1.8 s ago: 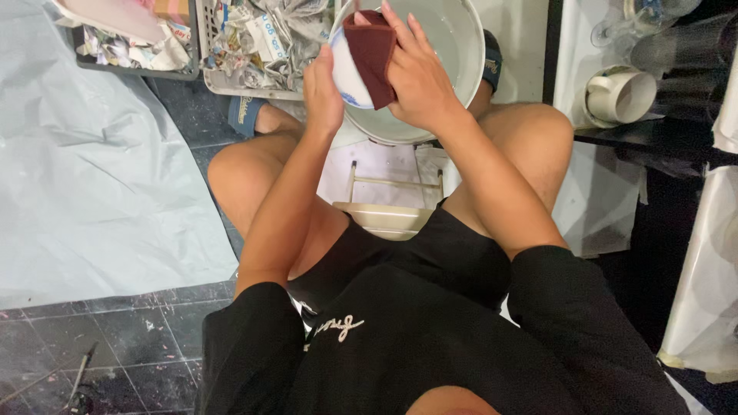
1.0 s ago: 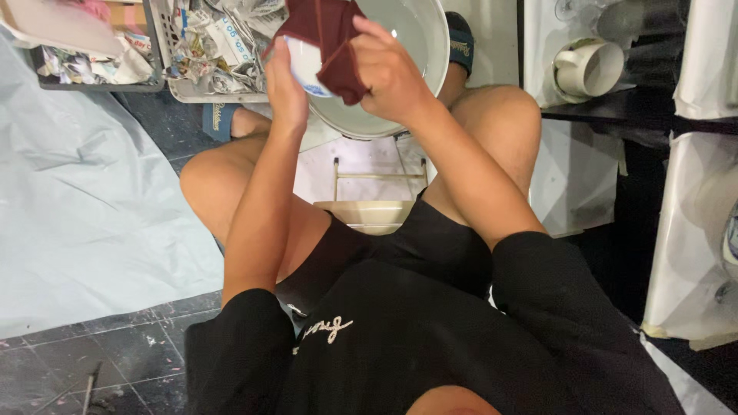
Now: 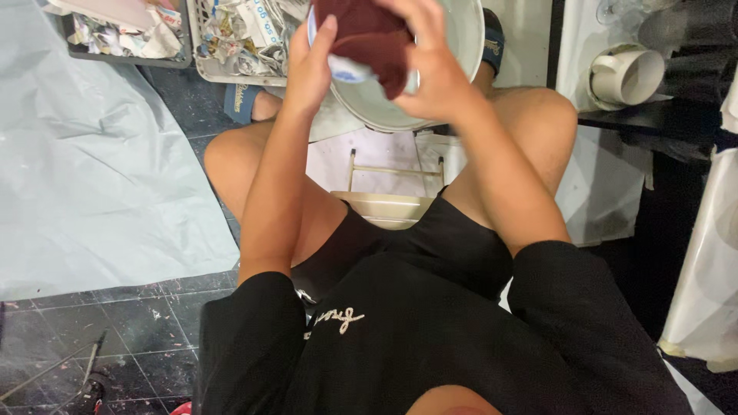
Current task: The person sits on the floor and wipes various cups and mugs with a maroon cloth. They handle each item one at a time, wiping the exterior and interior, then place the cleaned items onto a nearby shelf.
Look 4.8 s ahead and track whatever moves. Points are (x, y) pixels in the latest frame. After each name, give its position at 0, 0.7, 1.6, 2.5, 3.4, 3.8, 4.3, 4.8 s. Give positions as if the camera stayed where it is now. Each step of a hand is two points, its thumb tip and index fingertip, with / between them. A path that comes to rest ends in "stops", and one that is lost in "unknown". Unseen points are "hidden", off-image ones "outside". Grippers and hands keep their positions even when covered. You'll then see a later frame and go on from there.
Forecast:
maroon cloth: (371, 39) (385, 39) (395, 34) (396, 25) (403, 12) outside (419, 9) (380, 15)
white bowl with blue pattern: (344, 62) hidden (389, 74) (388, 61) hidden hidden (404, 59) (389, 64)
left hand: (331, 21)/(344, 12) (352, 60)/(363, 8) (375, 41)/(381, 16) (370, 23)/(367, 20) (383, 35)/outside (397, 17)/outside (386, 44)/(380, 36) (374, 42)/(358, 12)
right hand: (396, 84)/(380, 55) (408, 39)/outside (408, 26)/outside (419, 22)/(414, 8) (451, 49)/outside (466, 33)/outside (431, 28)/(437, 9) (409, 19)/(416, 38)

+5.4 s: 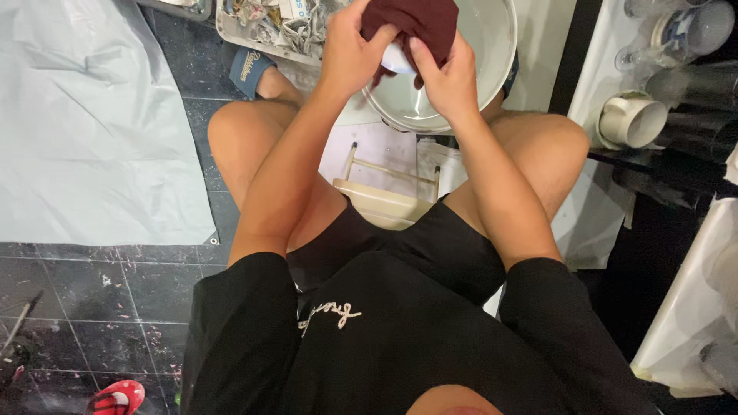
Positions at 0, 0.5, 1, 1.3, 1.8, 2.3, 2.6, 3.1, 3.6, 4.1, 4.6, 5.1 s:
maroon cloth: (412, 23) (420, 43) (527, 62) outside (450, 2) (583, 1) (597, 203) (554, 172) (450, 93) (403, 46) (506, 31) (503, 26)
white bowl with blue pattern: (398, 58) (435, 27) (529, 126) (627, 164) hidden hidden hidden hidden hidden (670, 191) stops
multicolored striped cup: hidden hidden (609, 339) (609, 339) (609, 339) (609, 339) (599, 323) (636, 304) (515, 55) outside (416, 3) (403, 13)
left hand: (397, 28)/(394, 5) outside (483, 39)/(481, 33) outside outside (555, 49)/outside (570, 208)/(592, 203) (553, 173)/(560, 163) (466, 111)/outside (406, 17)/outside (372, 16)/outside (397, 33)/outside
right hand: (419, 42)/(422, 24) (460, 77)/(460, 61) (546, 132)/(543, 114) (626, 177)/(619, 172) (626, 177)/(618, 171) (564, 297)/(579, 297) (558, 298)/(571, 306) (573, 290)/(582, 291) (499, 89)/(509, 72) (394, 69)/(417, 25) (506, 20)/(508, 13) (537, 0)/(534, 4)

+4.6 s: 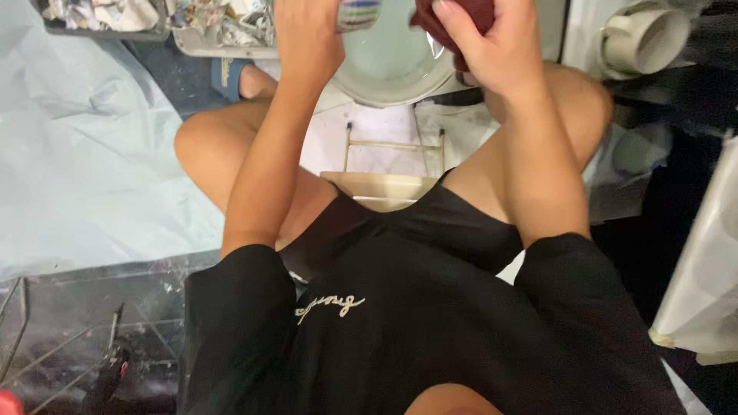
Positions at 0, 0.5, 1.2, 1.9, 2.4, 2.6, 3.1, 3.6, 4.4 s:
maroon cloth: (452, 23) (458, 12) (409, 5) (414, 16) (407, 24) (400, 52) (389, 26) outside (409, 49)
multicolored striped cup: (357, 12) (347, 24) (357, 44) (343, 51) (329, 50) (299, 56) (220, 64) (311, 30) (357, 81)
left hand: (328, 26)/outside (353, 39)/outside (324, 58)/(361, 20) (287, 44)/(365, 21) (268, 37)/(354, 11) (227, 43)/(328, 9) (152, 62)/(251, 14) (282, 31)/outside (355, 37)/(388, 45)
right hand: (448, 13)/(451, 4) outside (402, 53)/(452, 22) (416, 28)/outside (411, 58)/(414, 27) (415, 45)/(423, 3) (447, 45)/(451, 16) outside (418, 91)/(410, 66)

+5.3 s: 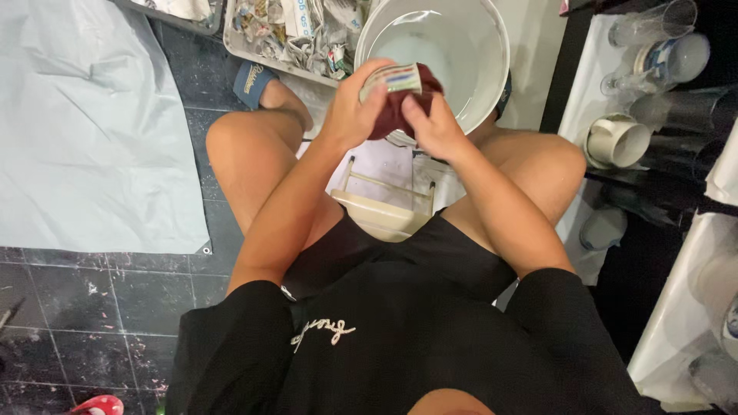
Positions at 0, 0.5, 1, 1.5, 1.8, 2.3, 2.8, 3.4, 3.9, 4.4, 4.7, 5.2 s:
maroon cloth: (406, 106) (448, 72) (433, 80) (423, 98) (440, 74) (491, 36) (411, 79) (480, 80) (419, 91) (416, 119) (421, 112) (452, 95)
multicolored striped cup: (392, 83) (400, 90) (396, 89) (406, 75) (399, 79) (372, 63) (377, 98) (406, 76) (404, 77) (406, 92) (399, 90) (410, 106)
left hand: (385, 79)/(393, 64) (361, 74)/(390, 86) (384, 89)/(393, 83) (405, 118)/(401, 44) (389, 98)/(388, 53) (335, 48)/(362, 48) (369, 64)/(397, 72) (374, 51)/(403, 61) (381, 72)/(392, 72) (399, 99)/(395, 75) (388, 100)/(386, 56) (394, 110)/(397, 85)
right hand: (407, 96)/(394, 93) (393, 124)/(397, 101) (394, 115)/(394, 99) (428, 76)/(413, 83) (407, 108)/(410, 81) (486, 96)/(514, 27) (431, 111)/(409, 102) (478, 88)/(504, 56) (422, 110)/(414, 89) (422, 119)/(407, 119) (431, 101)/(420, 106) (401, 142)/(391, 115)

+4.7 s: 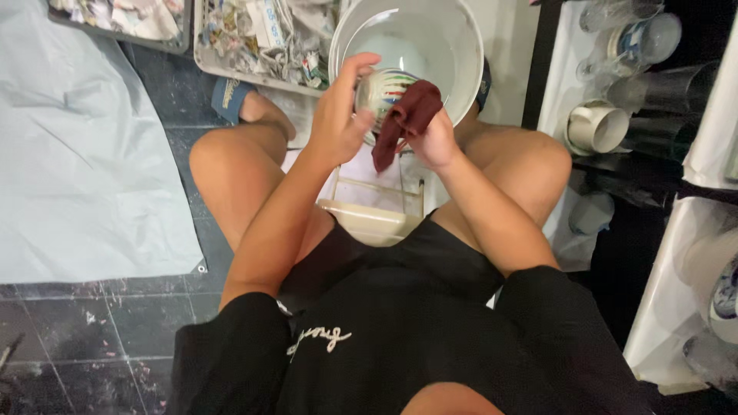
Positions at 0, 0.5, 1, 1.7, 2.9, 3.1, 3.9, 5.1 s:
maroon cloth: (408, 118) (438, 101) (402, 124) (429, 81) (392, 99) (375, 102) (437, 95) (405, 94)
multicolored striped cup: (385, 97) (396, 113) (383, 104) (390, 86) (364, 99) (334, 116) (403, 95) (384, 83)
left hand: (374, 110)/(370, 65) (381, 118)/(383, 92) (375, 138)/(380, 76) (369, 70)/(375, 59) (383, 118)/(371, 73) (319, 87)/(337, 93) (416, 126)/(398, 57) (389, 102)/(393, 54)
right hand: (417, 106)/(406, 111) (389, 150)/(378, 123) (405, 116)/(389, 132) (381, 123)/(377, 92) (410, 80)/(399, 65) (362, 163)/(352, 126) (438, 77)/(429, 83) (418, 78)/(398, 71)

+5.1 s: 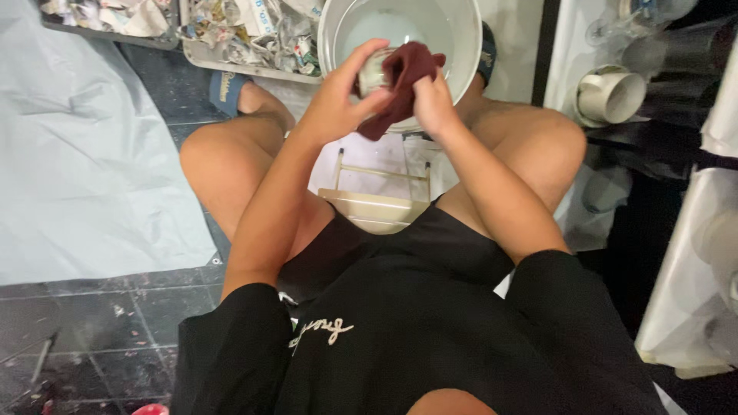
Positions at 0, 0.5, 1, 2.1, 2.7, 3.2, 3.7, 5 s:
maroon cloth: (404, 83) (422, 64) (511, 69) (436, 67) (477, 76) (619, 188) (661, 171) (588, 229)
multicolored striped cup: (378, 74) (389, 77) (401, 63) (400, 66) (443, 113) (584, 159) (696, 139) hidden
left hand: (383, 94)/(383, 43) (395, 105)/(389, 40) (355, 85)/(393, 44) (415, 89)/(394, 101) (448, 98)/(426, 113) (640, 119)/(645, 114) (590, 160)/(607, 150) (600, 223)/(662, 220)
right hand: (415, 65)/(395, 59) (426, 57)/(407, 50) (466, 57)/(467, 38) (438, 73)/(420, 71) (467, 110)/(467, 87) (617, 183)/(623, 164) (703, 170)/(703, 173) (567, 214)/(596, 196)

